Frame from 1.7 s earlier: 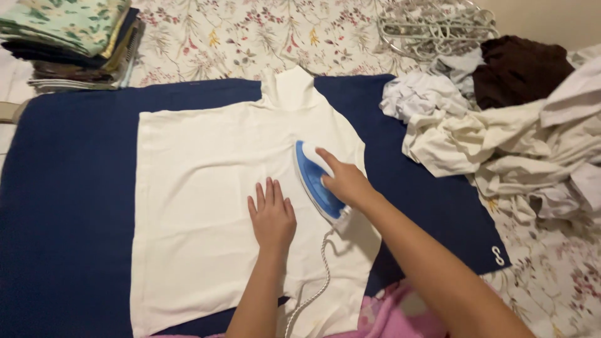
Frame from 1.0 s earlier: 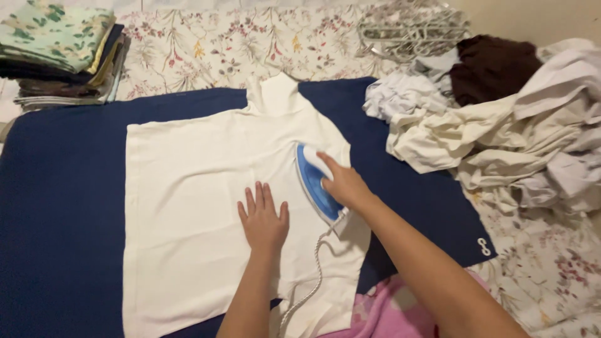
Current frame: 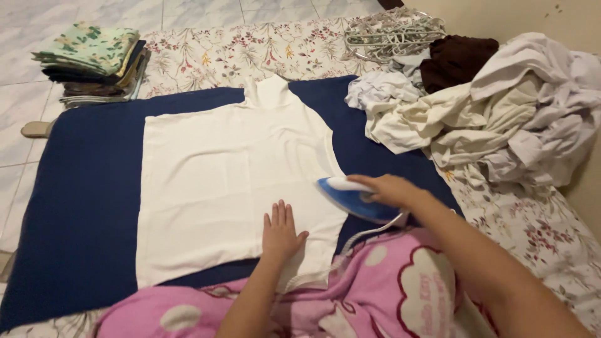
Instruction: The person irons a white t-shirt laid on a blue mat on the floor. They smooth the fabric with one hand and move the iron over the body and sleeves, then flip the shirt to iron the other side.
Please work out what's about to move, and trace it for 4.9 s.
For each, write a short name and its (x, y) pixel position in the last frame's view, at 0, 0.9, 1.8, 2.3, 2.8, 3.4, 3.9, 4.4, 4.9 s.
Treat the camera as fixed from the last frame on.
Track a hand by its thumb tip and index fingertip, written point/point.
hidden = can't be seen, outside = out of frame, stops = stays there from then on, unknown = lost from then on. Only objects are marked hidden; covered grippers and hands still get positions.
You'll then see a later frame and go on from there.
blue and white iron: (361, 199) (427, 174) (386, 158) (320, 199) (327, 193) (316, 192) (296, 173) (315, 166) (443, 188)
left hand: (307, 233)/(286, 204) (209, 259)/(201, 256) (255, 222)/(248, 209) (258, 223)/(248, 203) (259, 220)/(251, 201) (258, 217)/(249, 198) (259, 217)/(250, 196) (261, 223)/(252, 202) (208, 250)/(196, 227)
right hand: (363, 201)/(348, 177) (426, 181)/(413, 163) (388, 151)/(389, 150) (309, 187)/(313, 190) (315, 187)/(322, 191) (313, 194)/(318, 188) (289, 165)/(294, 161) (308, 153)/(314, 158) (409, 201)/(423, 187)

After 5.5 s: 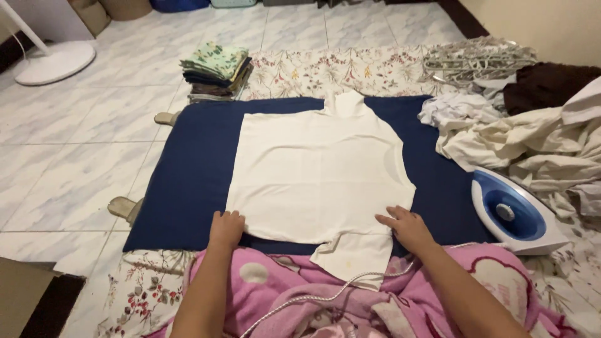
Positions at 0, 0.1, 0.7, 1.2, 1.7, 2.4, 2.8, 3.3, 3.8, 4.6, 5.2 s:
blue and white iron: (513, 214) (513, 214) (513, 214) (513, 214) (511, 209) (474, 195) (351, 169) (304, 171) (293, 163) (265, 148) (294, 141)
white t-shirt: (321, 178) (323, 181) (332, 185) stops
left hand: (239, 226)/(240, 225) (235, 223)/(235, 226) (229, 204)/(232, 205) (243, 218)/(242, 225) (236, 224)/(228, 222) (244, 187)/(236, 187) (247, 176)/(238, 176) (240, 170)/(240, 175) (236, 164)/(236, 171) (247, 163)/(244, 166) (261, 162)/(251, 152)
right hand: (394, 225)/(378, 216) (403, 224)/(387, 212) (428, 215)/(418, 209) (421, 211)/(422, 214) (460, 206)/(469, 200) (470, 192)/(481, 179) (357, 168)/(353, 160) (307, 165)/(302, 158) (296, 161)/(292, 148) (257, 147)/(260, 132) (288, 139)/(288, 126)

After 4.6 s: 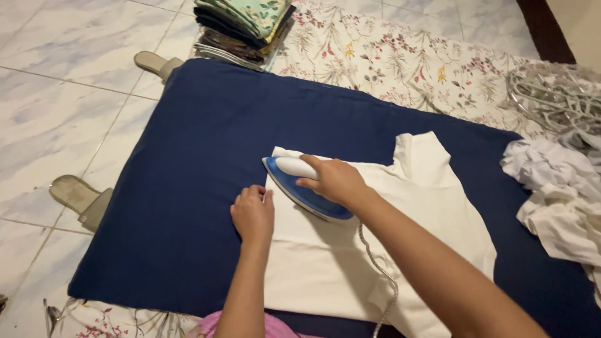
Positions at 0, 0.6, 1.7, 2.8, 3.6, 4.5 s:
blue and white iron: (308, 187) (352, 188) (429, 223) (407, 200) (461, 230) outside
left hand: (270, 192)/(264, 194) (293, 199)/(280, 179) (286, 196)/(273, 176) (316, 214)/(296, 186) (311, 217)/(291, 190) (272, 245)/(260, 236)
right hand: (298, 185)/(303, 157) (346, 187)/(347, 161) (426, 222)/(423, 195) (397, 199)/(404, 177) (453, 224)/(453, 202) (465, 302)/(472, 281)

